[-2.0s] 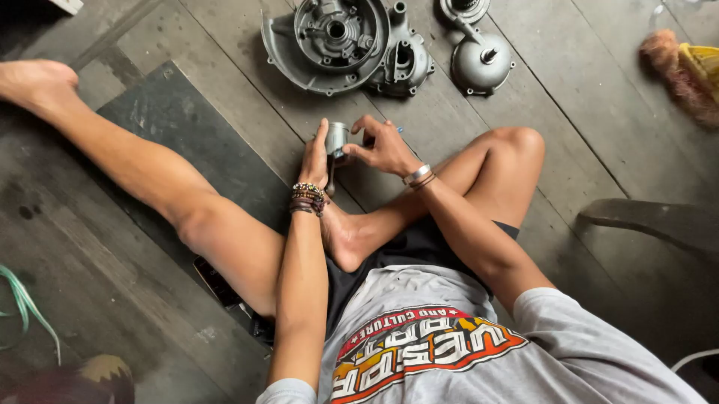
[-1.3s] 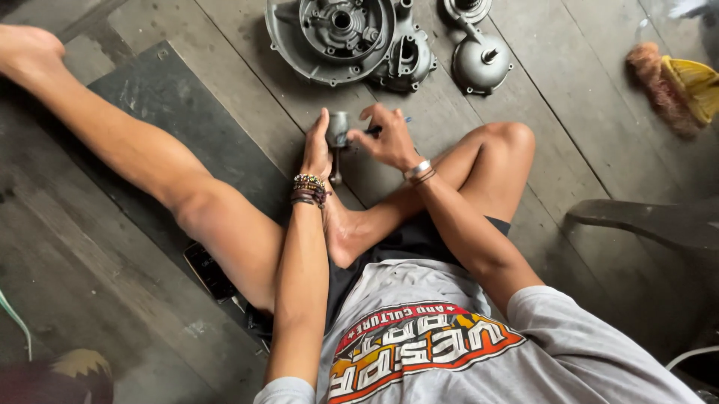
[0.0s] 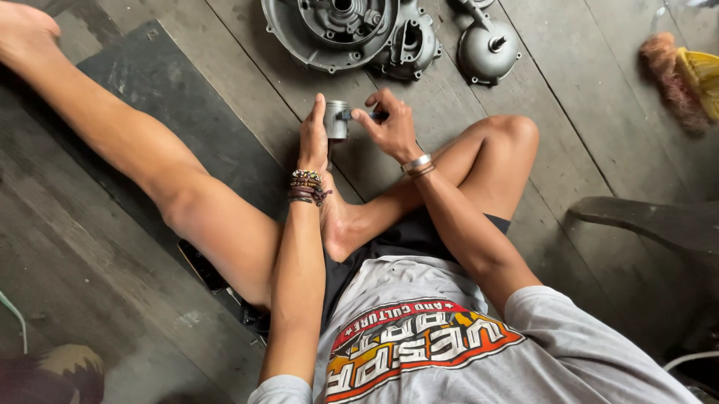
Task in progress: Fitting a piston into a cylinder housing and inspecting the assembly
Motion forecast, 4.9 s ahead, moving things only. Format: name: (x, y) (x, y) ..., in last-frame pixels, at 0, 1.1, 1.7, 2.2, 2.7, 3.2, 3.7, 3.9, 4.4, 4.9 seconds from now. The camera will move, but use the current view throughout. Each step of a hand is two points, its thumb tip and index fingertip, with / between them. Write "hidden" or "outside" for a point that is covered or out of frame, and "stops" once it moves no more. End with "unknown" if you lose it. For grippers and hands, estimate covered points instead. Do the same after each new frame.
left hand: (323, 94)/(324, 97) (325, 93)/(340, 108) (324, 92)/(347, 114) (320, 92)/(347, 111) (326, 91)/(347, 111) (329, 95)/(347, 114) stops
right hand: (351, 112)/(367, 103) (350, 128)/(364, 113) (357, 114)/(372, 106) (347, 119)/(364, 109) (344, 119)/(359, 107) (344, 121)/(356, 111) (342, 121)/(353, 108) (351, 107)/(364, 98) (353, 111)/(368, 103) (341, 129)/(357, 121)

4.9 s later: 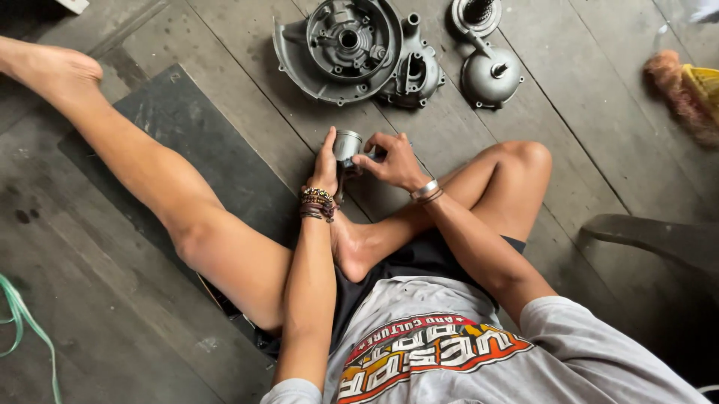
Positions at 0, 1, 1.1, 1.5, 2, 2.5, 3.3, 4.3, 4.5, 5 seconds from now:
small black and blue brush: (376, 154) (388, 141) (384, 148) (383, 149) (383, 150) (387, 143) (383, 147) (385, 143) (380, 153) (386, 144)
left hand: (344, 126)/(353, 145) (339, 128)/(350, 137) (340, 129)/(350, 136) (337, 128)/(348, 135) (348, 129)/(350, 128) (347, 127)/(351, 126) (354, 130)/(351, 129) (346, 130)/(350, 138) stops
right hand: (351, 160)/(366, 151) (364, 141)/(381, 137) (359, 149)/(375, 142) (358, 150)/(375, 144) (358, 153)/(375, 142) (363, 144)/(380, 138) (358, 151)/(374, 141) (366, 142)/(378, 139) (357, 155)/(368, 147) (366, 143)/(379, 138)

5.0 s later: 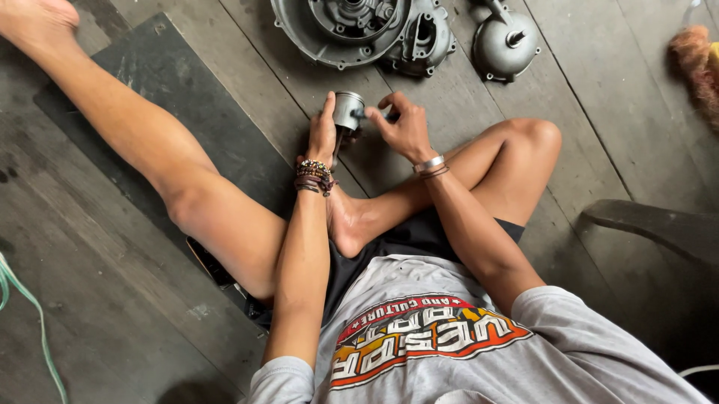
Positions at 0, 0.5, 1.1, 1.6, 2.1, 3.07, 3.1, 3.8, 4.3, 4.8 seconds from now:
left hand: (349, 88)/(350, 108) (349, 89)/(349, 109) (348, 92)/(349, 109) (346, 94)/(345, 112) (342, 93)/(342, 110) (345, 96)/(356, 112) (345, 97)/(356, 113) (353, 98)/(360, 114) stops

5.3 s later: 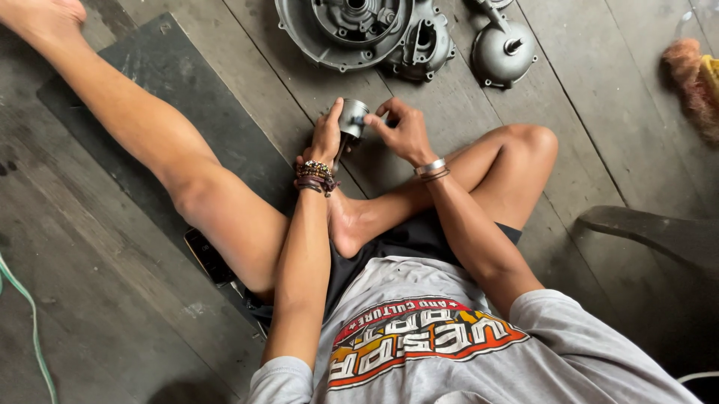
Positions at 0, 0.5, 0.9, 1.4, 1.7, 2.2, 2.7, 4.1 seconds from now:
metal piston with connecting rod: (353, 119) (344, 114) (346, 116) (338, 121) (341, 117) (345, 103) (336, 133) (333, 135)
small black and blue brush: (386, 120) (380, 129) (384, 123) (384, 123) (396, 122) (407, 111) (407, 123) (407, 131)
left hand: (343, 99)/(354, 119) (331, 90)/(335, 100) (333, 96)/(344, 105) (314, 104)/(338, 110) (304, 97)/(345, 114) (305, 74)/(337, 68) (297, 115)/(319, 127) (289, 104)/(355, 136)
right hand: (364, 117)/(376, 114) (358, 127)/(370, 119) (359, 121)/(374, 114) (353, 122)/(373, 120) (363, 125)/(386, 124) (373, 107)/(401, 113) (370, 125)/(397, 117) (378, 128)/(399, 133)

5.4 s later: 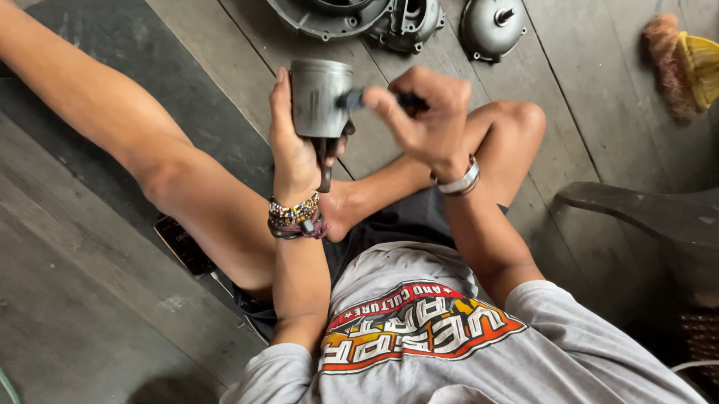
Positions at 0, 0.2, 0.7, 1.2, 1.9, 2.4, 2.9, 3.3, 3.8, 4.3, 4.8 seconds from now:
metal piston with connecting rod: (320, 101) (324, 104) (322, 97) (326, 100) (333, 104) (337, 100) (322, 91) (329, 94) (341, 93) (365, 97) (374, 99)
small black and blue brush: (402, 101) (396, 116) (396, 106) (405, 94) (405, 95) (392, 114) (383, 114) (383, 116) (404, 92) (515, 9) (517, 16)
left hand: (280, 73)/(343, 101) (282, 74)/(337, 114) (282, 70)/(316, 101) (287, 70)/(336, 112) (293, 80)/(300, 110) (302, 77)/(309, 101) (274, 72)/(289, 102) (291, 71)/(301, 95) (306, 68)/(314, 95) (381, 110)/(350, 88) (380, 117)/(368, 80)
right hand: (366, 94)/(399, 108) (360, 113)/(385, 119) (360, 99)/(392, 114) (375, 78)/(390, 91) (372, 85)/(405, 105) (356, 108)/(392, 127) (350, 107)/(375, 123) (346, 109)/(377, 126) (377, 81)/(399, 103) (506, 12)/(527, 11) (511, 13)/(512, 17)

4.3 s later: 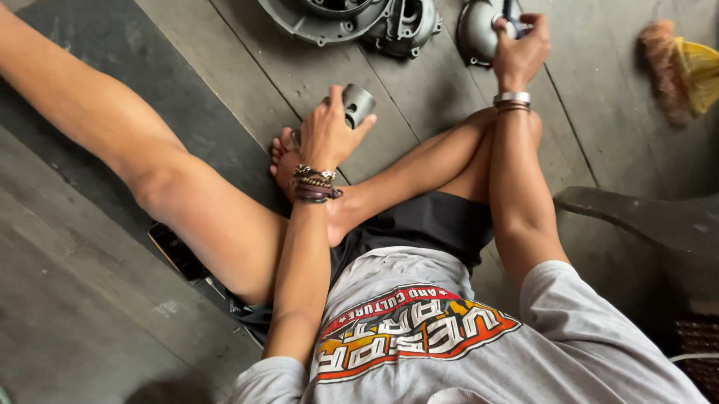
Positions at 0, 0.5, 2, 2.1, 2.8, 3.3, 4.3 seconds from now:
small black and blue brush: (509, 16) (510, 23) (382, 90) (356, 112) (341, 141) (381, 123) (375, 123)
round metal cover with shaft: (485, 31) (482, 30) (327, 120) (297, 129) (284, 146) (296, 159) (317, 157)
left hand: (373, 117)/(343, 95) (373, 124)/(361, 87) (337, 145)/(293, 113) (260, 122)/(310, 126) (229, 146)/(283, 113) (240, 150)/(289, 124) (280, 138)/(279, 146)
right hand: (499, 18)/(520, 18) (505, 20)/(506, 24) (359, 96)/(363, 124) (334, 115)/(355, 132) (308, 141)/(339, 137) (349, 120)/(376, 122) (339, 127)/(368, 126)

